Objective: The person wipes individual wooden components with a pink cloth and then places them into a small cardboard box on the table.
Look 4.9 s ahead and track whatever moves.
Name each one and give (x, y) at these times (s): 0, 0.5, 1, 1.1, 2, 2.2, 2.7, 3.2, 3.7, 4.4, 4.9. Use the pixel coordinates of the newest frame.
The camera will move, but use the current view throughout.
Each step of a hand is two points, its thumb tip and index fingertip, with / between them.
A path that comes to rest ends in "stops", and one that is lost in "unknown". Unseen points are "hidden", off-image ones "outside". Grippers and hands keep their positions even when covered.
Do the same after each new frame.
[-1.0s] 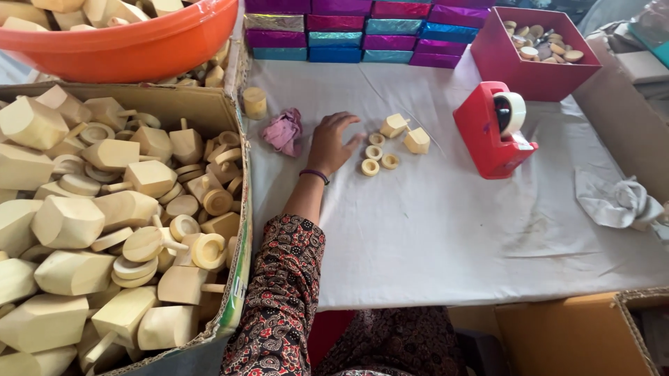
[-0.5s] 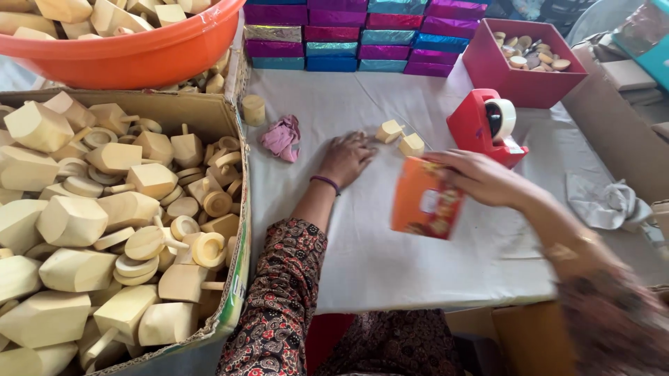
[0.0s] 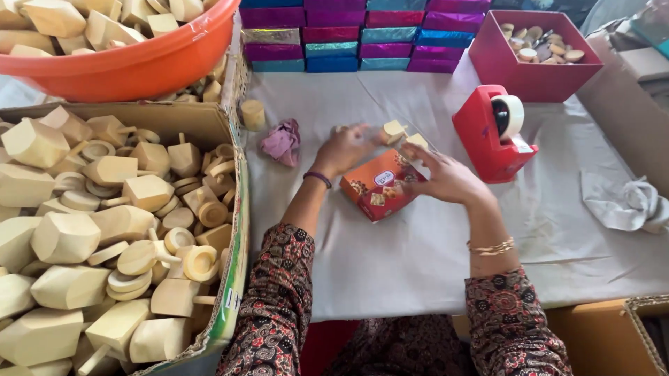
orange and red printed box lid: (383, 184) (394, 184) (306, 100) (280, 113) (271, 135) stops
small white cardboard box base: hidden (381, 212) (369, 186) (370, 186) (392, 180) stops
wooden spinning top: (417, 142) (417, 142) (417, 142) (417, 142) (432, 136) (406, 165) (412, 165) (413, 174) stops
wooden spinning top: (392, 132) (392, 132) (392, 132) (392, 132) (392, 132) (392, 132) (392, 132) (392, 132) (392, 132) (383, 132) (382, 167)
left hand: (382, 146)/(365, 123) (385, 211)/(402, 148) (323, 135)/(293, 83) (304, 135)/(275, 94) (371, 164)/(365, 160) (372, 154)/(365, 150) (372, 156)/(367, 154) (375, 157)/(371, 155) (375, 156)/(371, 154) (349, 173)/(356, 153) (352, 163)/(358, 157)
right hand: (404, 181)/(413, 153) (408, 214)/(410, 136) (392, 221)/(377, 173) (393, 223)/(379, 184) (426, 150)/(437, 135) (401, 176)/(411, 156) (398, 174)/(409, 164) (401, 190)/(409, 163) (413, 179)/(414, 167) (391, 141)/(380, 119) (380, 180)/(376, 159)

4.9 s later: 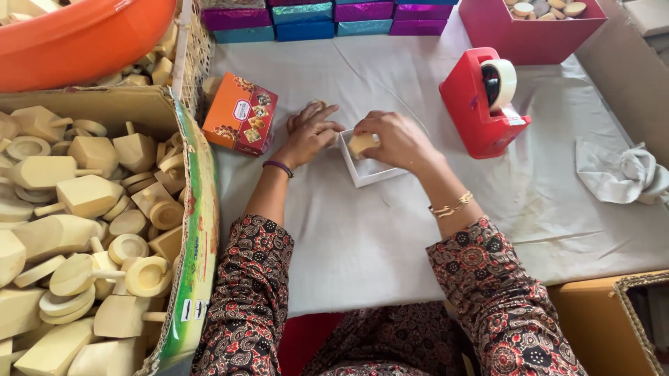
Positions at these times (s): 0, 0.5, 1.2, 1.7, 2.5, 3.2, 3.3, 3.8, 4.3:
small wooden ring: (325, 135) (325, 135) (326, 129) (353, 158) stops
small wooden ring: (318, 118) (318, 118) (318, 118) (318, 118) (318, 119) (367, 155) stops
small wooden ring: (294, 122) (294, 122) (294, 122) (294, 122) (294, 122) (294, 122) (294, 122) (304, 128) (347, 116)
left hand: (336, 139)/(342, 132) (346, 143)/(346, 132) (323, 142)/(321, 122) (344, 165)/(341, 147) (317, 130)/(320, 114) (367, 153)/(364, 148) (364, 153)/(364, 149) (302, 137)/(304, 120) (350, 119)/(356, 106)
right hand: (364, 157)/(359, 134) (361, 152)/(364, 136) (393, 181)/(388, 114) (380, 179)/(384, 111) (377, 179)/(382, 111) (380, 179)/(382, 118) (380, 180)/(379, 128) (382, 174)/(383, 138) (383, 154)/(389, 134)

